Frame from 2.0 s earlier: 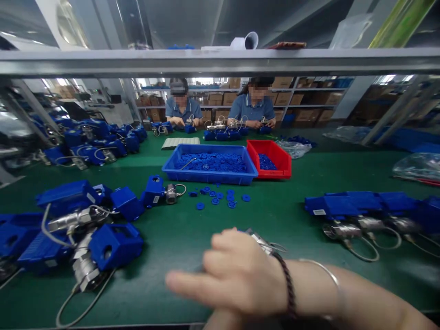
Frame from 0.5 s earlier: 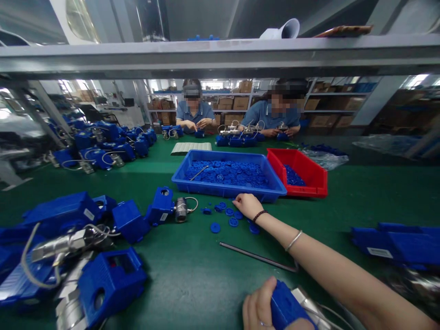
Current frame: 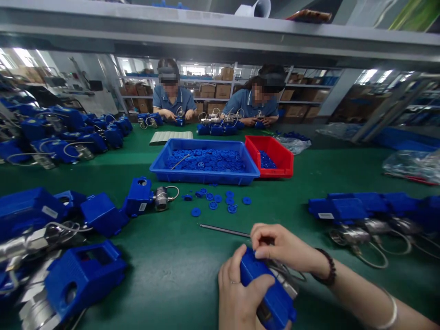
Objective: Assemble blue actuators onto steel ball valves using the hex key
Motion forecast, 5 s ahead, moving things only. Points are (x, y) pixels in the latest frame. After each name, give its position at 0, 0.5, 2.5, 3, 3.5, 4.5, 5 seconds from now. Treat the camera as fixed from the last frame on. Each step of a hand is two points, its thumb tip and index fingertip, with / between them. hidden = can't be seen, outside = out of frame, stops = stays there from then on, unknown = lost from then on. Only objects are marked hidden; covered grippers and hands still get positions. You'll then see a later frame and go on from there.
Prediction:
steel L-shaped hex key: (230, 232) (230, 232) (230, 232) (230, 232) (230, 232) (221, 232) (289, 236)
blue actuator with steel valve: (267, 289) (267, 287) hidden (338, 233) stops
blue actuator with steel valve: (80, 280) (80, 280) (80, 287) (157, 284) (205, 278) (233, 288) hidden
left hand: (281, 316)/(270, 281) (270, 311)/(270, 279) (72, 276)/(79, 257) (151, 263)/(139, 262) (198, 277)/(196, 257) (247, 326)/(234, 270) unknown
right hand: (248, 247)/(253, 249) (255, 266)/(241, 253) unknown

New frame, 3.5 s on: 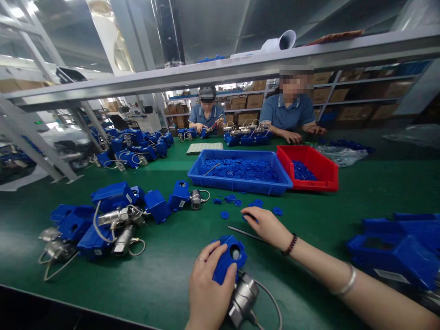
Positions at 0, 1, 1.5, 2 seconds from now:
steel L-shaped hex key: (250, 236) (249, 236) (322, 247) (330, 271)
blue actuator with steel valve: (232, 270) (258, 283) hidden hidden
left hand: (226, 265)/(225, 247) (268, 309)/(259, 265) unknown
right hand: (246, 218)/(239, 217) (256, 240)/(256, 238) (312, 253)/(307, 258) (327, 279)/(312, 256)

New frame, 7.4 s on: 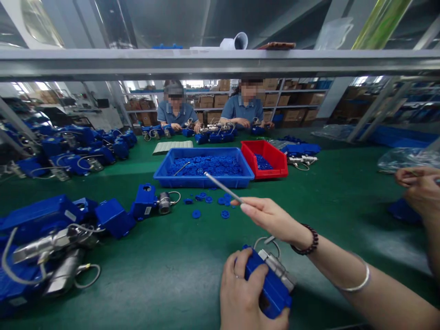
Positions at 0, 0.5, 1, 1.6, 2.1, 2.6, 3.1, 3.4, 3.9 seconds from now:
steel L-shaped hex key: (230, 192) (231, 228) stops
blue actuator with steel valve: (268, 282) (267, 276) (264, 271) (268, 287) (269, 290) (273, 292) stops
small round blue cap: hidden (222, 202) (219, 203) (252, 252) (251, 249) (253, 251) (253, 253) stops
left hand: (273, 302)/(268, 270) (258, 278)/(262, 271) (257, 269)/(259, 270) (275, 300)/(270, 274) (275, 299)/(268, 274) (286, 303)/(267, 275) (286, 314)/(265, 277) (285, 311)/(267, 276) (284, 321)/(268, 278)
right hand: (238, 209)/(228, 208) (225, 201)/(221, 203) (214, 199)/(216, 201) (252, 258)/(251, 256) (252, 253)/(250, 251) (254, 253)/(250, 257) (253, 260)/(251, 263) (255, 261)/(256, 256) (258, 265)/(246, 249)

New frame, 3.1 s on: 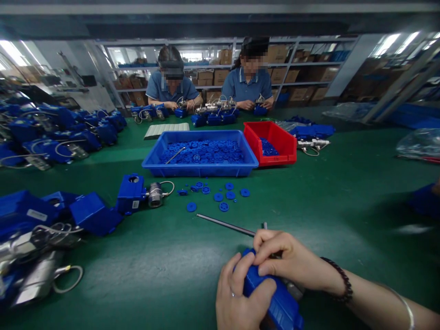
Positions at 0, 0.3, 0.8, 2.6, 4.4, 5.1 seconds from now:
steel L-shaped hex key: (231, 226) (231, 226) (231, 226) (231, 226) (236, 226) (278, 217)
blue actuator with steel valve: (275, 293) (275, 294) (274, 294) (273, 297) (392, 209) (392, 209)
blue actuator with steel valve: (135, 193) (135, 193) (135, 193) (135, 193) (139, 216) (177, 236)
left hand: (290, 326)/(268, 283) (289, 322)/(271, 285) (287, 329)/(271, 285) (267, 292)/(261, 269) (152, 234)/(153, 225) unknown
right hand: (256, 273)/(253, 271) (258, 273)/(258, 261) (263, 283)/(246, 252) (260, 261)/(246, 255) (256, 243)/(247, 222) (282, 204)/(273, 208)

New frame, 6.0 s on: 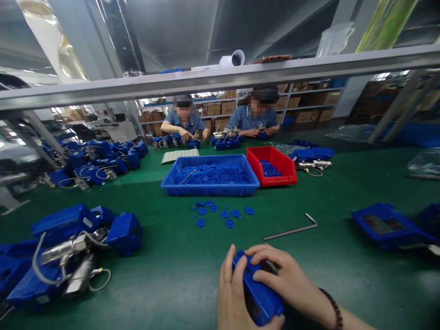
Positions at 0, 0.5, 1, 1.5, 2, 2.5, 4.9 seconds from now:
steel L-shaped hex key: (292, 232) (292, 232) (292, 232) (310, 235) (273, 230) (261, 241) (163, 288)
left hand: (266, 314)/(242, 262) (288, 320)/(252, 263) outside/(262, 269) (256, 314)/(255, 270) (267, 325)/(261, 270) (269, 326)/(261, 269) unknown
right hand: (251, 274)/(250, 269) (247, 273)/(247, 275) (255, 268)/(249, 262) (310, 233)/(307, 222) (273, 232)/(266, 238) (263, 244)/(254, 251) (175, 271)/(171, 262)

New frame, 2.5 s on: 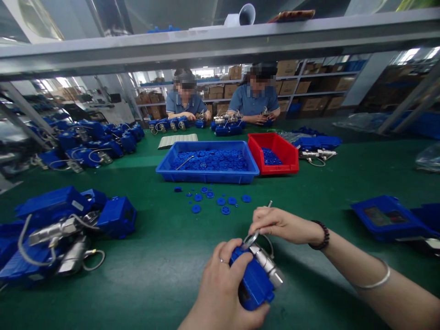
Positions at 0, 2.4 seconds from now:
steel L-shaped hex key: (256, 231) (137, 288)
right hand: (258, 234)/(247, 238) (163, 259)/(159, 249)

